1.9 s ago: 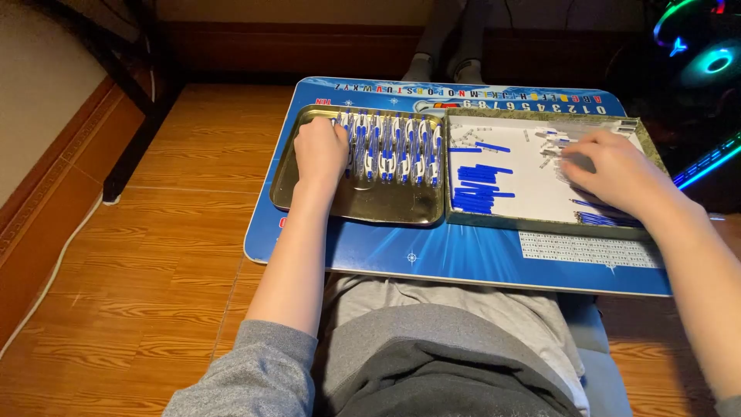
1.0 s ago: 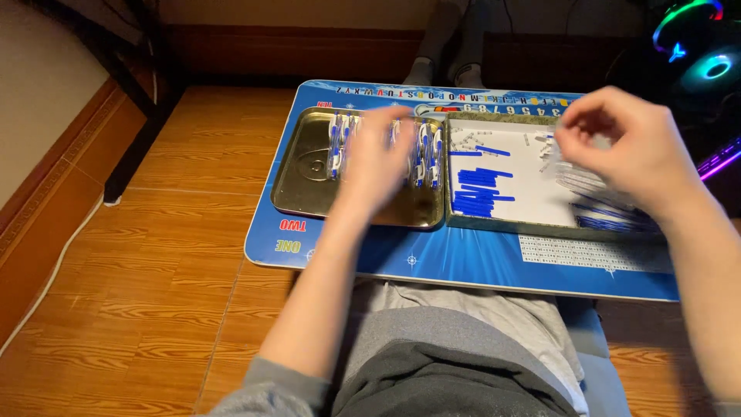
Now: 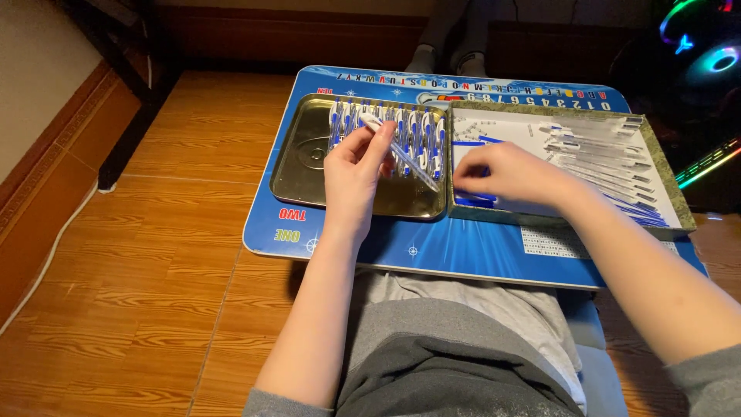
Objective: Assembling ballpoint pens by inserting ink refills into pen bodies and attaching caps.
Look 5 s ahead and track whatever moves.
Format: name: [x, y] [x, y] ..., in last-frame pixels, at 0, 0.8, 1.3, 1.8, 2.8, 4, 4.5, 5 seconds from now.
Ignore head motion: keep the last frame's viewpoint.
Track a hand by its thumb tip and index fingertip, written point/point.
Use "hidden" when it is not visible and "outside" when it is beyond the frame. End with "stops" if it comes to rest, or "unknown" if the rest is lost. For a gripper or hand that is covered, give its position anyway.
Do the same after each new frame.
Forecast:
clear pen barrel with white clip: [401, 152] [406, 161] [399, 145] [413, 161] [406, 160] [411, 160] [439, 177] [448, 186]
thin blue ink refill: hidden hidden hidden hidden hidden [621, 213] [585, 167] [538, 175]
left hand: [388, 128]/[394, 135] [389, 131]/[396, 140] [404, 142]/[401, 110] [442, 145]/[448, 138] [432, 147]/[442, 142] [440, 145]/[449, 144] [471, 170]/[478, 166] [487, 179]/[491, 180]
right hand: [459, 189]/[454, 184] [477, 133]/[472, 137] [482, 120]/[484, 108] [459, 139]/[445, 133] [585, 205]/[589, 209] [601, 217]/[609, 222] [560, 175]/[553, 171] [516, 187]/[503, 185]

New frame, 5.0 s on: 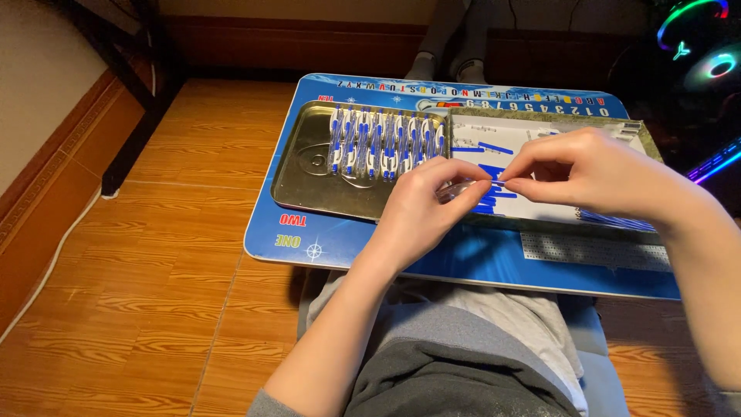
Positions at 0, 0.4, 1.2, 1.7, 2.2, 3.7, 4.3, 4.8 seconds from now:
thin blue ink refill: [535, 181] [498, 184] hidden hidden hidden hidden hidden hidden
blue plastic pen plunger: hidden hidden hidden hidden [478, 180] [502, 157] [491, 159] [490, 161]
left hand: [484, 185]/[488, 186] [482, 190]/[483, 185] [473, 176]/[474, 164] [469, 177]/[470, 165] [468, 181]/[469, 169] [476, 174]/[480, 176] [473, 173]/[479, 168] [475, 173]/[483, 166]
right hand: [513, 193]/[501, 191] [510, 191]/[496, 198] [472, 185]/[472, 177] [462, 187]/[466, 182] [480, 196]/[486, 195] [486, 173]/[478, 164] [502, 149]/[503, 146] [501, 150]/[507, 147]

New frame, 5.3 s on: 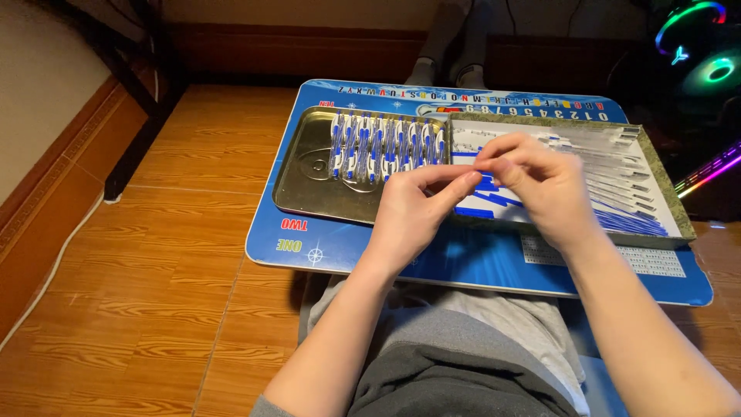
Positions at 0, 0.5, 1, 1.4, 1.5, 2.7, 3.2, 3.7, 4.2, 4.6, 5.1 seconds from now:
clear pen barrel with white clip: [433, 191] [419, 160] [319, 120] [277, 146] [284, 154] [328, 142] stops
clear pen barrel with white clip: hidden hidden hidden hidden hidden hidden hidden hidden [594, 147] [421, 117] [387, 149]
blue plastic pen plunger: [464, 149] [441, 131] [321, 82] [271, 138] hidden hidden hidden hidden hidden hidden hidden
left hand: [478, 176]/[478, 164] [437, 149]/[443, 144] [327, 104]/[330, 93] [280, 135]/[277, 132] [284, 150]/[281, 146] [326, 153]/[324, 153] [321, 145]/[319, 140] [328, 147]/[326, 141] [334, 146]/[336, 140] [420, 132]/[433, 155] [371, 125]/[393, 132]
right hand: [491, 159]/[488, 179] [517, 147]/[489, 145] [509, 160]/[490, 161] [508, 164]/[490, 163] [508, 165]/[490, 164] [505, 169]/[491, 162] [539, 173]/[534, 163] [554, 156]/[547, 149] [561, 151]/[556, 137] [492, 118]/[494, 114] [454, 180]/[455, 165]

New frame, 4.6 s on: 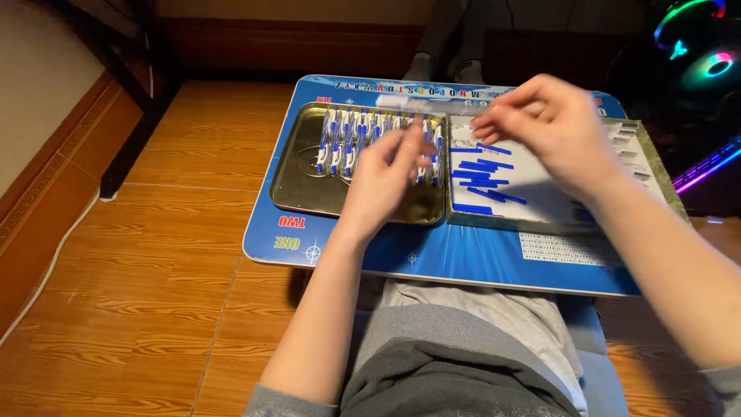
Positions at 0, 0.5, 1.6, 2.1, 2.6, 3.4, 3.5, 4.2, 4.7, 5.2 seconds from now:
clear pen barrel with white clip: [419, 112] [385, 146] [379, 153] [383, 154] [391, 159] [385, 144] [399, 150] [416, 165] stops
left hand: [418, 128]/[431, 152] [368, 121]/[391, 128] [365, 125]/[385, 133] [369, 127]/[388, 136] [378, 129]/[397, 139] [400, 140]/[406, 132] [414, 145]/[415, 120] [439, 152]/[450, 148] [432, 152]/[448, 146] [441, 154]/[456, 150]
right hand: [491, 113]/[493, 109] [452, 176]/[453, 161] [465, 213]/[464, 207] [458, 152]/[458, 150] [457, 139]/[454, 138] [475, 120]/[468, 115] [479, 109]/[471, 96] [443, 139]/[437, 136] [549, 178]/[556, 181] [588, 224]/[595, 227]

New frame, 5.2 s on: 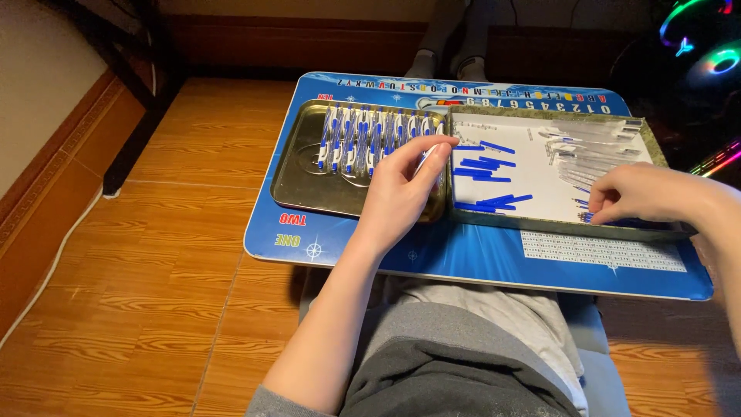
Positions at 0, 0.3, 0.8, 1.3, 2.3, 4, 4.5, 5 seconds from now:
clear pen barrel with white clip: [420, 162] [425, 174] [447, 189] [442, 190] [406, 127] [422, 129] [417, 132] [434, 153]
thin blue ink refill: hidden [617, 190] [530, 180] [483, 179] hidden hidden hidden hidden
blue plastic pen plunger: hidden hidden hidden hidden [473, 194] [471, 99] [464, 94] [483, 124]
left hand: [444, 150]/[458, 146] [456, 159]/[473, 153] [484, 184]/[487, 186] [474, 186]/[475, 190] [433, 114]/[437, 98] [453, 115]/[458, 106] [446, 115]/[450, 112] [473, 138]/[469, 128]
right hand: [592, 222]/[599, 225] [582, 190]/[582, 188] [503, 191]/[488, 189] [519, 174]/[505, 176] [470, 201]/[472, 196] unknown

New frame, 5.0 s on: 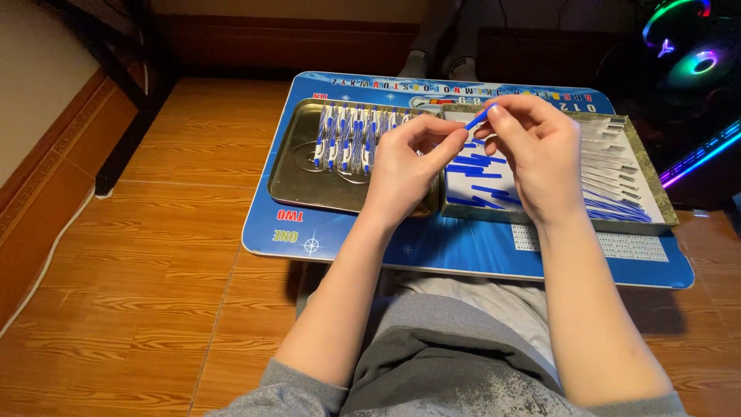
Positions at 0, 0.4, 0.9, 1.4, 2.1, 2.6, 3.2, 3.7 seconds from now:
clear pen barrel with white clip: [432, 147] [425, 153] [407, 136] [317, 129] [293, 128] [295, 131] [314, 130] [314, 128]
left hand: [469, 132]/[466, 123] [458, 139]/[454, 139] [417, 125]/[418, 118] [322, 128]/[316, 116] [295, 131]/[292, 118] [294, 136]/[295, 129] [320, 133]/[315, 137] [320, 128]/[318, 126]
right hand: [496, 107]/[488, 99] [467, 150]/[456, 137] [487, 165]/[485, 140] [490, 165]/[482, 150] [495, 165]/[482, 154] [495, 165]/[482, 156] [492, 165]/[481, 158] [549, 187]/[545, 179]

